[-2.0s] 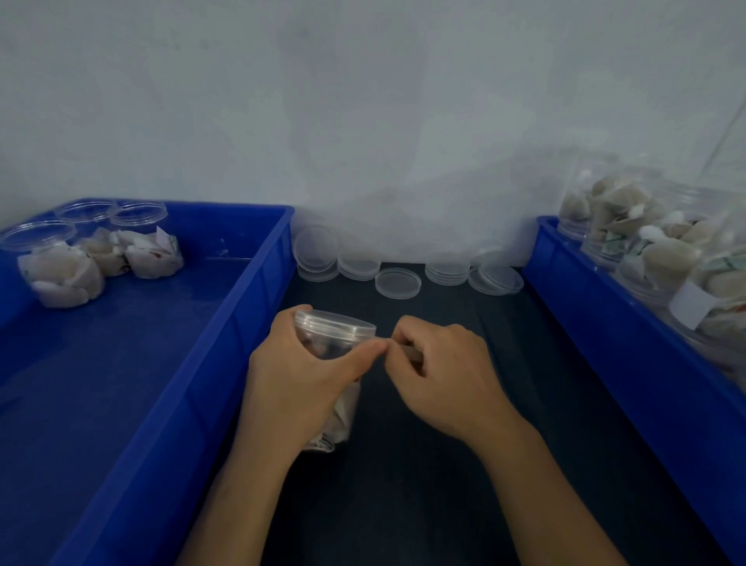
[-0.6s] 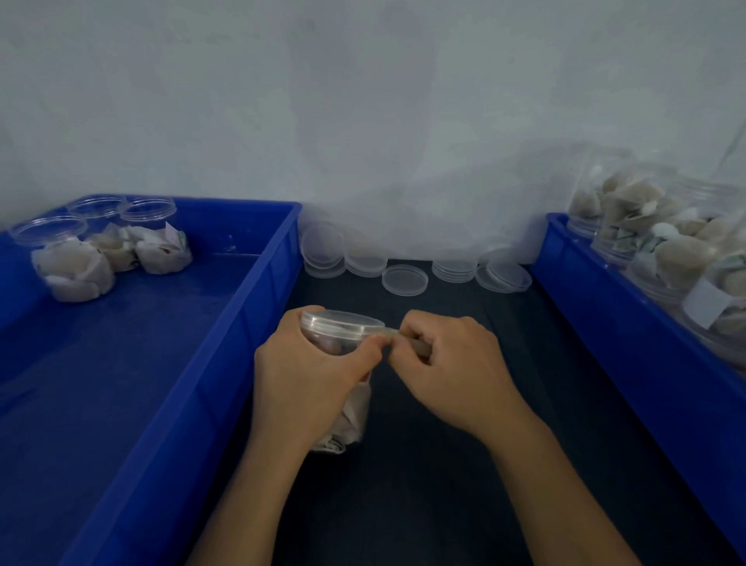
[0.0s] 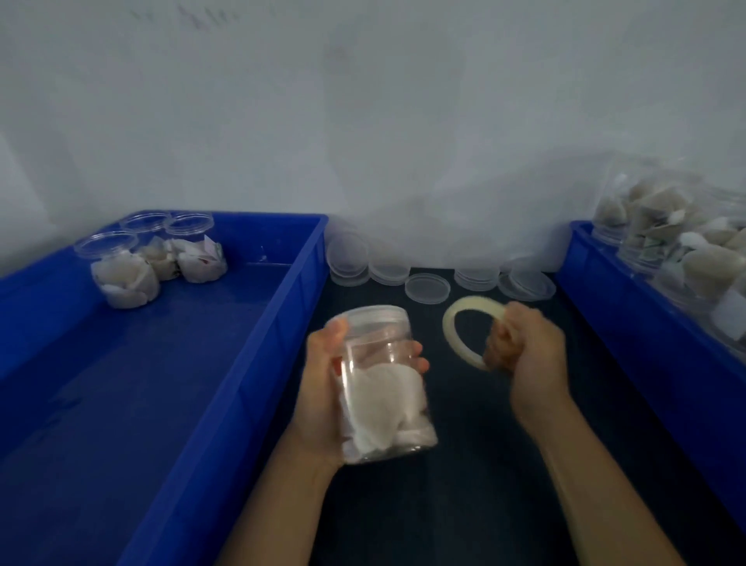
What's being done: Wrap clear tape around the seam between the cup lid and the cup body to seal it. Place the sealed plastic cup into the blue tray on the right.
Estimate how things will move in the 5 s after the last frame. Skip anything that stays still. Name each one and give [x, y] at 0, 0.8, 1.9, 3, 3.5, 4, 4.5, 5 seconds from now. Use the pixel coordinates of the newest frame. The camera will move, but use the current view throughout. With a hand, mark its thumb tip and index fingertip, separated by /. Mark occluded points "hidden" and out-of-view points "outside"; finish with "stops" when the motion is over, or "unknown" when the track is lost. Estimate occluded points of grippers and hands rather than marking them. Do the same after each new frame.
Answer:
clear lidded plastic cup of tea bags: [381, 385] [401, 418] [565, 430] hidden outside outside hidden hidden
roll of clear tape: [478, 333] hidden hidden [443, 365] stops
left hand: [356, 321]/[409, 338] [419, 370]/[369, 305] [553, 337]/[530, 284] unknown
right hand: [504, 318]/[509, 346] [414, 371]/[410, 309] [574, 348]/[565, 296] unknown

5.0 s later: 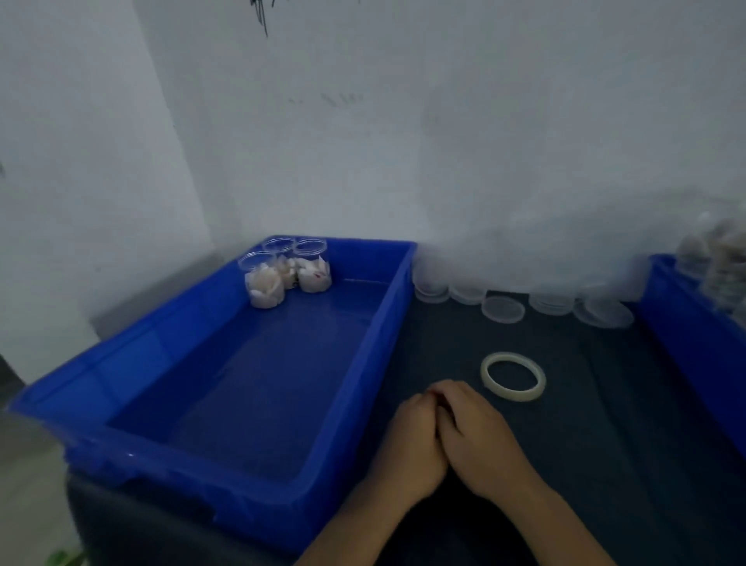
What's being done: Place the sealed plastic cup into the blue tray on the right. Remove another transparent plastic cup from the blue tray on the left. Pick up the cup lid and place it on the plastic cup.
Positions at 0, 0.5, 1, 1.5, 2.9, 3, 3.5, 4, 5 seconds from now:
clear plastic cup of tea bags: [262, 281] [262, 281] [262, 278] [326, 225] [470, 353] [475, 344] [477, 339] [490, 351] [497, 354]
round clear plastic lid: [502, 309] [502, 309] [502, 309] [502, 309] [502, 309] [502, 309] [497, 313] [552, 345] [542, 334]
left hand: [450, 419]/[464, 416] [301, 283]/[308, 276] [266, 282]/[256, 268] [328, 214]/[328, 221] [493, 366]/[449, 311] [495, 354]/[451, 301] [495, 363]/[445, 304] [514, 369]/[459, 304] [537, 377]/[485, 304]
right hand: [439, 406]/[423, 402] [313, 282]/[298, 264] [285, 309]/[279, 280] [321, 245]/[333, 178] [527, 362]/[525, 327] [524, 337]/[520, 311] [503, 324]/[506, 327] [590, 323]/[578, 312] [578, 323]/[571, 318]

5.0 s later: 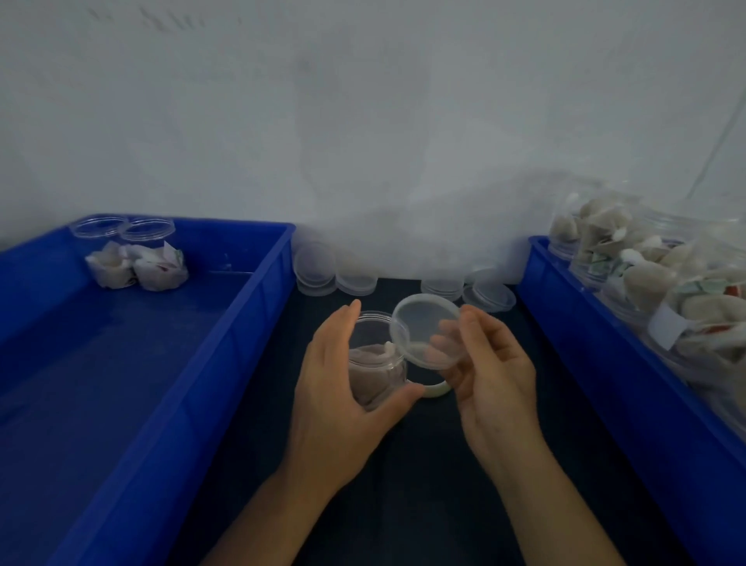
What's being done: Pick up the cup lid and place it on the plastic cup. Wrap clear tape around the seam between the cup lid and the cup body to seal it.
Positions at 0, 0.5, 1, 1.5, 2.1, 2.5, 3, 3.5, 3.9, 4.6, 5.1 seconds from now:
roll of clear tape: [431, 383] [431, 383] [431, 383] [431, 383] [431, 383] [428, 372] [423, 359] [419, 345] [424, 333] [437, 332] [434, 345]
clear plastic cup of tea bags: [374, 364] [390, 385] [389, 384] [382, 370] [370, 374] [357, 367] [363, 358] [355, 345] stops
round clear plastic lid: [428, 331] [388, 343] [388, 344] [390, 344] [384, 336] [367, 325] [372, 328] [355, 317] stops
left hand: [419, 392]/[358, 301] [391, 365]/[368, 321] [385, 368]/[355, 310] [410, 398]/[375, 326] [371, 388]/[355, 333] [375, 379]/[349, 329] [400, 388]/[360, 320] [389, 363]/[304, 295] [383, 347]/[371, 313] [369, 346]/[372, 348] [370, 356]/[364, 340]
right hand: [464, 318]/[457, 311] [434, 332]/[413, 318] [407, 354]/[411, 322] [390, 371]/[405, 323] [364, 371]/[369, 304] [344, 337]/[359, 282] [388, 311]/[385, 294] [401, 357]/[412, 369] [402, 371]/[396, 364] [414, 364]/[410, 357] [384, 353]/[391, 330]

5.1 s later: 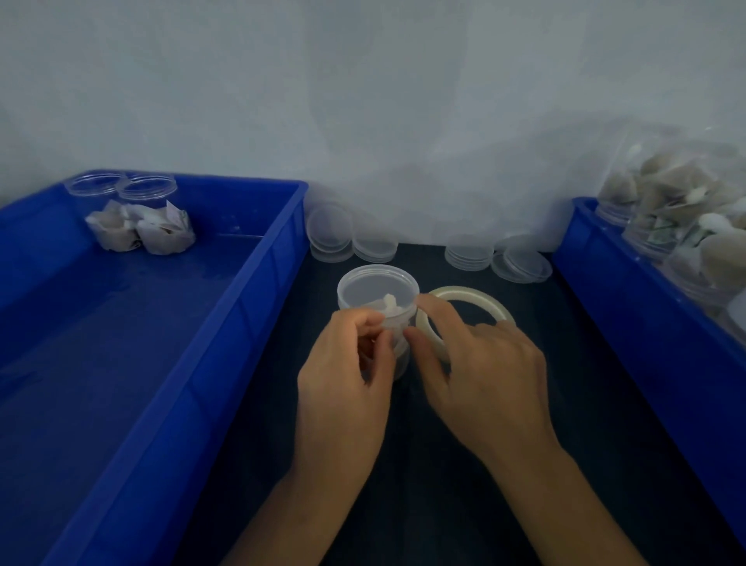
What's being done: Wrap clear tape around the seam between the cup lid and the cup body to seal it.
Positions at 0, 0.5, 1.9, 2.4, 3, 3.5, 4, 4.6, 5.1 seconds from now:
roll of clear tape: [466, 321] [466, 318] [460, 304] [458, 309] [456, 315] hidden hidden hidden [503, 333]
clear plastic cup of tea bags: [380, 324] [380, 324] [381, 355] [390, 362] [388, 364] [424, 403] [427, 367] [401, 366] [387, 364]
round clear plastic lid: [378, 291] [378, 291] [383, 295] [394, 304] [394, 308] [430, 355] [426, 338] [394, 312] [384, 307]
left hand: [397, 336]/[391, 319] [391, 336]/[382, 319] [384, 308]/[368, 291] [382, 313]/[356, 275] [389, 304]/[377, 280] [344, 310]/[347, 310] [459, 381]/[396, 322] [399, 339]/[371, 287] [396, 314]/[369, 289]
right hand: [412, 332]/[419, 305] [416, 334]/[413, 300] [446, 304]/[444, 282] [441, 319]/[424, 300] [446, 314]/[433, 285] [455, 332]/[444, 321] [468, 327]/[459, 341] [460, 318]/[455, 334] [471, 313]/[466, 329]

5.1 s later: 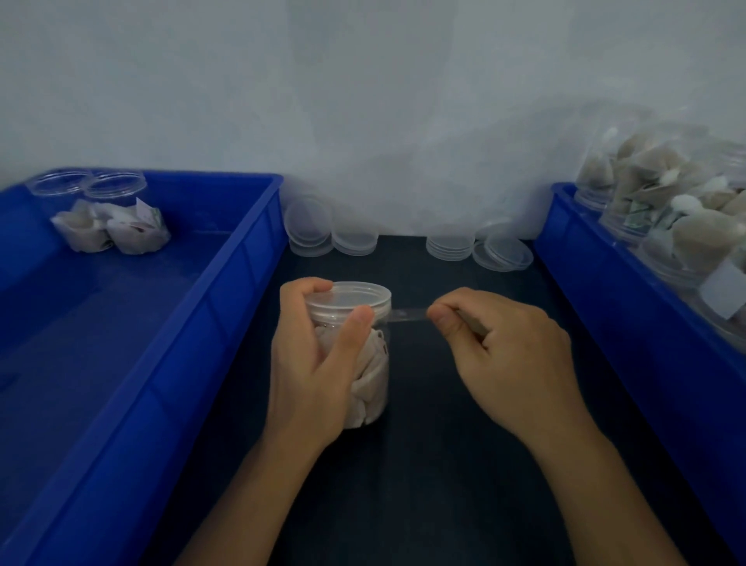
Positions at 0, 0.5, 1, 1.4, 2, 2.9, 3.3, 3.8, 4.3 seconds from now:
roll of clear tape: [470, 323] [466, 327] [453, 341] [451, 339] [447, 337] hidden hidden [418, 326] hidden
clear plastic cup of tea bags: [352, 358] [364, 376] [376, 379] [368, 369] [370, 378] [360, 369] [369, 376] [357, 362] [366, 375]
round clear plastic lid: [349, 300] [360, 309] [372, 312] [365, 305] [375, 313] [365, 308] [375, 313] [362, 302] [372, 310]
left hand: [361, 307]/[336, 283] [356, 312]/[353, 301] [354, 308]/[354, 307] [376, 311]/[335, 272] [369, 314]/[355, 281] [368, 305]/[339, 283] [364, 315]/[354, 294] [378, 306]/[330, 280] [360, 311]/[348, 296]
right hand: [440, 303]/[438, 319] [435, 306]/[430, 318] [423, 316]/[407, 297] [428, 312]/[401, 309] [426, 327]/[401, 297] [416, 321]/[401, 286] [416, 327]/[393, 308] [412, 322]/[388, 291] [413, 326]/[390, 311]

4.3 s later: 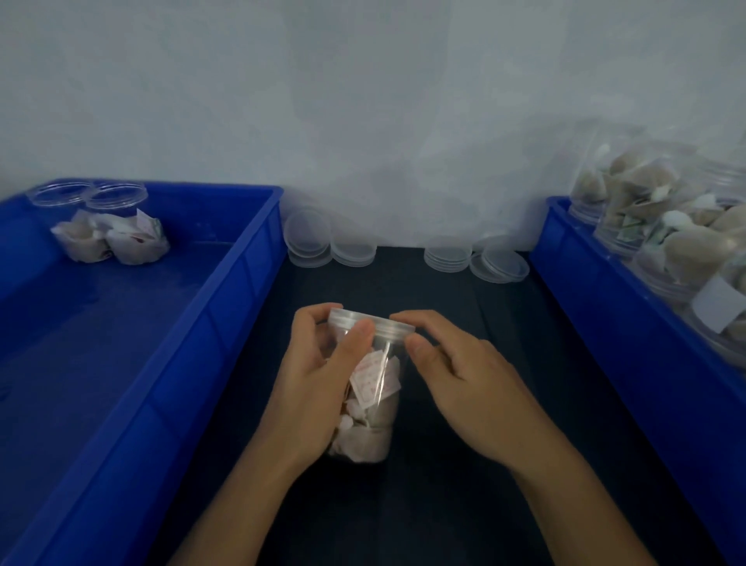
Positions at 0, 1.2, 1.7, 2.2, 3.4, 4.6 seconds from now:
roll of clear tape: hidden [432, 347] [444, 346] [429, 346] hidden [443, 334]
clear plastic cup of tea bags: [366, 387] [366, 386] [365, 390] [367, 389] [368, 381] [331, 393]
round clear plastic lid: [372, 323] [371, 323] [368, 326] [369, 326] [375, 325] [329, 306]
left hand: [361, 324]/[348, 309] [374, 322]/[333, 290] [367, 327]/[354, 300] [380, 328]/[333, 278] [431, 365]/[360, 293] [324, 321]/[370, 328]
right hand: [413, 339]/[390, 324] [408, 335]/[395, 314] [419, 336]/[407, 307] [404, 336]/[394, 316] [416, 345]/[415, 370] [460, 313]/[485, 362]

